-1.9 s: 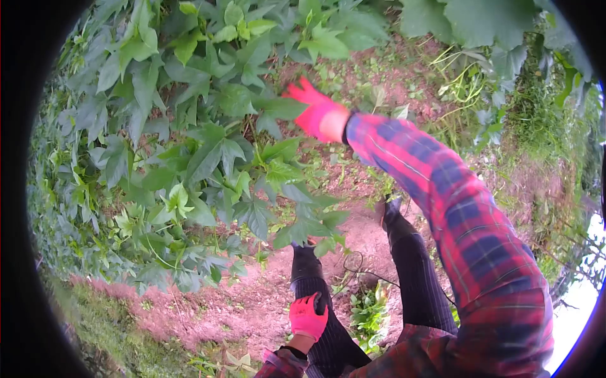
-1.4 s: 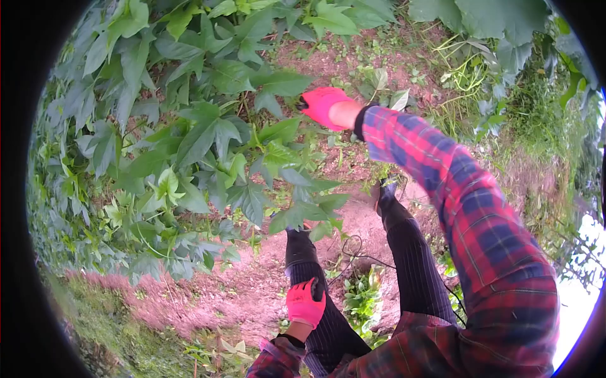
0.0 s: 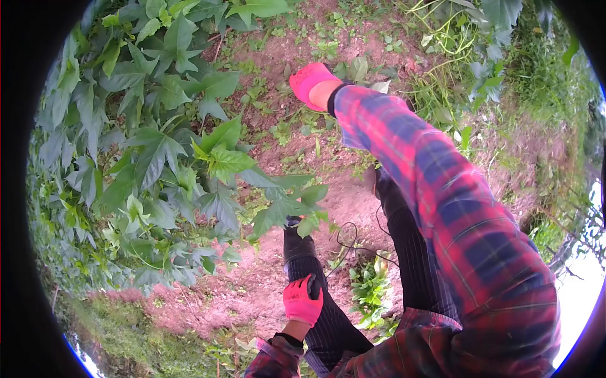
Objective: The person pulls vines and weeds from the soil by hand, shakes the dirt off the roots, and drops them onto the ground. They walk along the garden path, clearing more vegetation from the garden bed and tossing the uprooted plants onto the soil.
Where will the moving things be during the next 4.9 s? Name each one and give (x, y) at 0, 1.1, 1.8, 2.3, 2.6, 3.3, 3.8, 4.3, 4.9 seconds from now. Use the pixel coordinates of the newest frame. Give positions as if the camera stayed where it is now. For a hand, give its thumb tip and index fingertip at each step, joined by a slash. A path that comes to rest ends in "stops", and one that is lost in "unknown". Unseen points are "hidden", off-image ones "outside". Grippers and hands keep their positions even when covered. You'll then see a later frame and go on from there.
long green leafy vine: (287, 197) (287, 197) (287, 197) (287, 197) (287, 197) (273, 166) (259, 135) outside outside
small weed clump with roots: hidden hidden (327, 74) (287, 90) hidden hidden hidden hidden hidden
left hand: (321, 290)/(311, 277) (316, 287)/(306, 274) (318, 287)/(308, 274) (314, 287)/(304, 275) (309, 293)/(300, 281) (307, 296)/(297, 284) (313, 294)/(303, 282) (320, 293)/(307, 281) (321, 289)/(308, 278)
right hand: (323, 99)/(304, 83) (269, 112)/(258, 101) (348, 89)/(348, 67) (309, 115)/(309, 98) (238, 149)/(244, 143) unknown

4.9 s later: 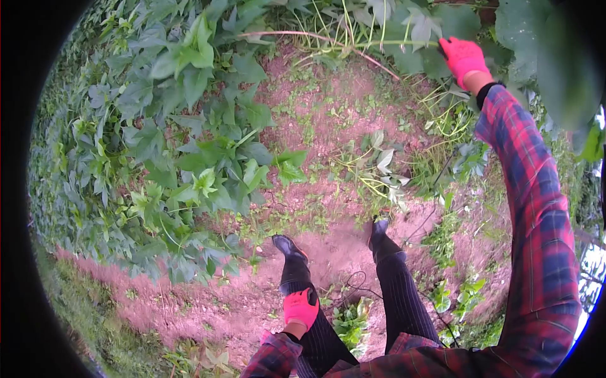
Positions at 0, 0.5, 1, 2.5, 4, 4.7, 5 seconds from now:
long green leafy vine: (383, 43) (374, 96) (349, 109) stops
left hand: (318, 299)/(308, 290) (324, 299)/(315, 289) (316, 298)/(308, 286) (287, 310)/(279, 299) (294, 309)/(283, 299) (297, 307)/(286, 297) (297, 305)/(285, 294)
right hand: (447, 59)/(443, 45) (413, 114)/(423, 98) (292, 120)/(276, 105) (246, 195)/(249, 189) (237, 222)/(241, 219) (247, 211)/(247, 215) (250, 210)/(247, 215)

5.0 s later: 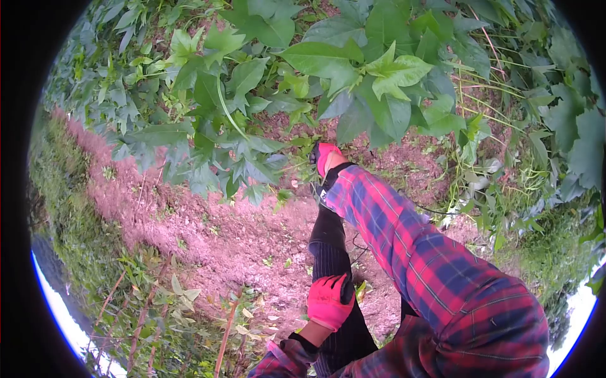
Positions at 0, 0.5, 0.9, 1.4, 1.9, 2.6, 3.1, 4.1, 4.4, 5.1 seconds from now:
bunch of light green weeds: (305, 163) (316, 160) (289, 138) (383, 95) (339, 79) (346, 89) (342, 90) (449, 281) (448, 307) (441, 330)
left hand: (351, 292)/(346, 274) (352, 293)/(346, 275) (354, 291)/(347, 276) (345, 290)/(338, 277) (339, 293)/(332, 280) (333, 294)/(325, 277) (344, 296)/(334, 281) (257, 281)/(257, 278) (302, 297)/(300, 289) (373, 344)/(373, 334)
right hand: (319, 137)/(312, 141) (321, 151)/(328, 152) (304, 139)/(302, 133) (412, 101)/(413, 89) (350, 72)/(351, 66) (335, 66)/(320, 48) (333, 83)/(334, 68) (498, 319)/(499, 311) (491, 333)/(489, 333) (447, 341)/(435, 341)

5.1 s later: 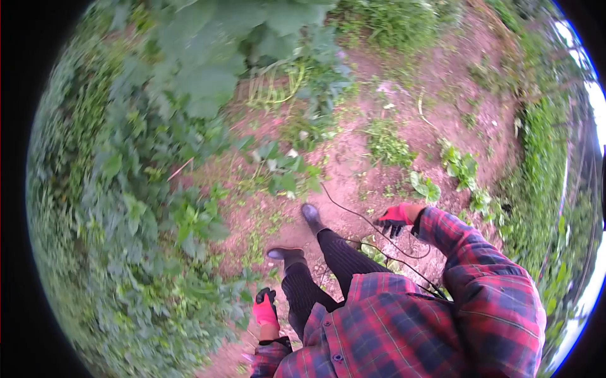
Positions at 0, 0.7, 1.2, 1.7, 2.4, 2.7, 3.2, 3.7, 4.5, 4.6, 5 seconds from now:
leafy vine with pinkish stem: (128, 213) (128, 213) (128, 213) (128, 213) (128, 213) (128, 213) (128, 213) (128, 213) (155, 233) (158, 235) (229, 250)
left hand: (267, 293)/(266, 289) (259, 342)/(259, 340) (268, 349)/(268, 346) (239, 349)/(237, 345) (147, 266)/(138, 256) (135, 264)/(128, 252) (133, 259)/(126, 248) (135, 262)/(129, 250) (149, 266)/(142, 257) (153, 269)/(146, 259) (164, 273)/(155, 262)
right hand: (377, 219)/(380, 226) (413, 292)/(418, 293) (292, 249)/(294, 244) (251, 227)/(255, 221) (156, 180)/(160, 176) (127, 157)/(134, 142) (140, 226)/(137, 218) (133, 187)/(135, 179) (166, 239)/(163, 235) (171, 239)/(167, 235) (225, 244)/(220, 238)

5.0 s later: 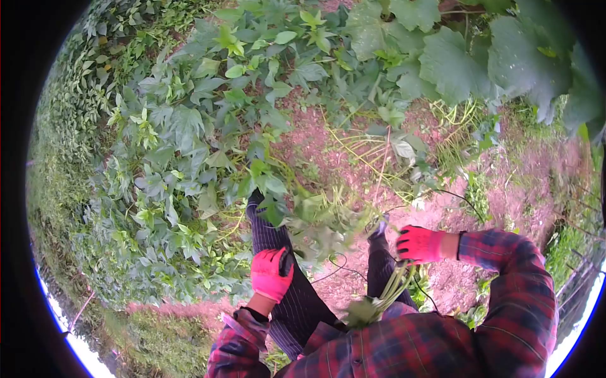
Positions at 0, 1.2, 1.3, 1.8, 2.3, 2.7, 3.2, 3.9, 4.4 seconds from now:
leafy vine with pinkish stem: (393, 265) (381, 155) stops
small green weed: hidden hidden hidden hidden (284, 121) (295, 113) (312, 101) (395, 120) hidden
left hand: (291, 265)/(284, 249) (270, 252)/(266, 232) (258, 249)/(254, 228) (241, 228)/(239, 211) (241, 221)/(240, 204) (248, 231)/(244, 212) (257, 243)/(253, 221) (269, 243)/(261, 221) (236, 234)/(228, 213)
right hand: (407, 264)/(404, 256) (319, 149)/(318, 142) (303, 142)/(304, 139) (273, 127)/(272, 124) (274, 136)/(277, 134) (286, 118)/(282, 110) (296, 119)/(300, 117) (404, 139)/(406, 128) (294, 50)/(305, 37)

